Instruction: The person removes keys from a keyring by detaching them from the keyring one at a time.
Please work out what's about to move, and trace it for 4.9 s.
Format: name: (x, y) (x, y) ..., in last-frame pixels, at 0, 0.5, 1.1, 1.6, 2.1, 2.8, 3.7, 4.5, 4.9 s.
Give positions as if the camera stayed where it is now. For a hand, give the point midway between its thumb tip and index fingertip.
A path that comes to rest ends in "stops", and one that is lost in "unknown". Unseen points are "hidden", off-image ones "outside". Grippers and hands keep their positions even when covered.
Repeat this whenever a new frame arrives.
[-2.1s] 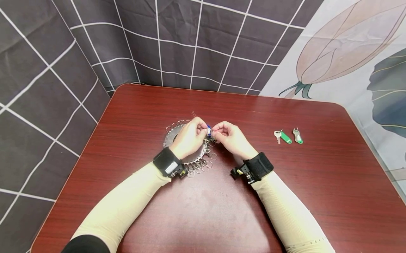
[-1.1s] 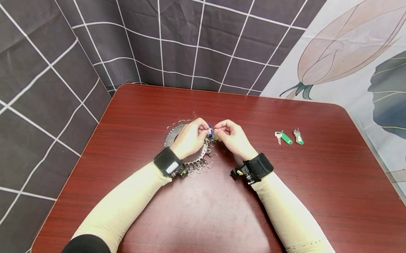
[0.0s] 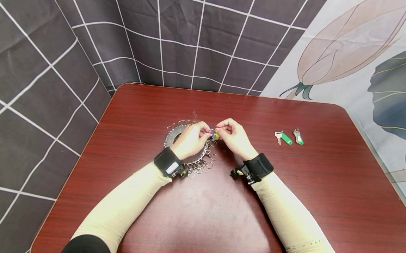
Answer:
key with red tag: hidden hidden hidden (225, 142) (232, 140) (293, 148) (295, 157) stops
left hand: (212, 133) (209, 128) (211, 130) (213, 131) (211, 129) (206, 140) stops
right hand: (219, 129) (217, 134) (219, 132) (221, 131) (230, 129) (296, 143) (290, 141) (212, 137) (215, 140)

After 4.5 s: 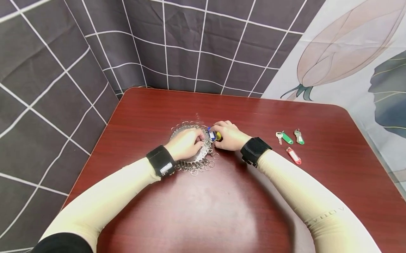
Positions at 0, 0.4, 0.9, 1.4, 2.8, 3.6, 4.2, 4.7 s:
key with blue tag: (211, 134) (212, 133) (216, 129) (217, 132) (217, 134) (224, 133) (228, 133) (227, 134)
left hand: (205, 141) (207, 142) (207, 143) (212, 136) (213, 131) (214, 131) (215, 132) (217, 130)
right hand: (214, 137) (217, 140) (222, 138) (224, 134) (216, 136) (219, 134) stops

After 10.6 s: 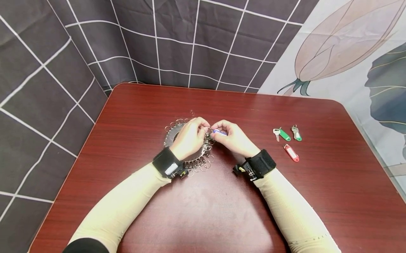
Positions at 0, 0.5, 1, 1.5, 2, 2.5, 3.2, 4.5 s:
left hand: (210, 128) (209, 129) (210, 132) (208, 129) (207, 130) (211, 132) (208, 131) (212, 135)

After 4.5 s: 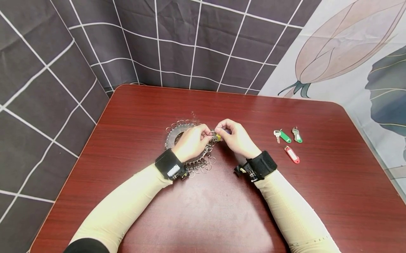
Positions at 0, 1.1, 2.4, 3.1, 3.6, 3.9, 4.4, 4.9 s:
left hand: (213, 136) (212, 131) (212, 134) (213, 134) (209, 130) (212, 134) (214, 135) (209, 129)

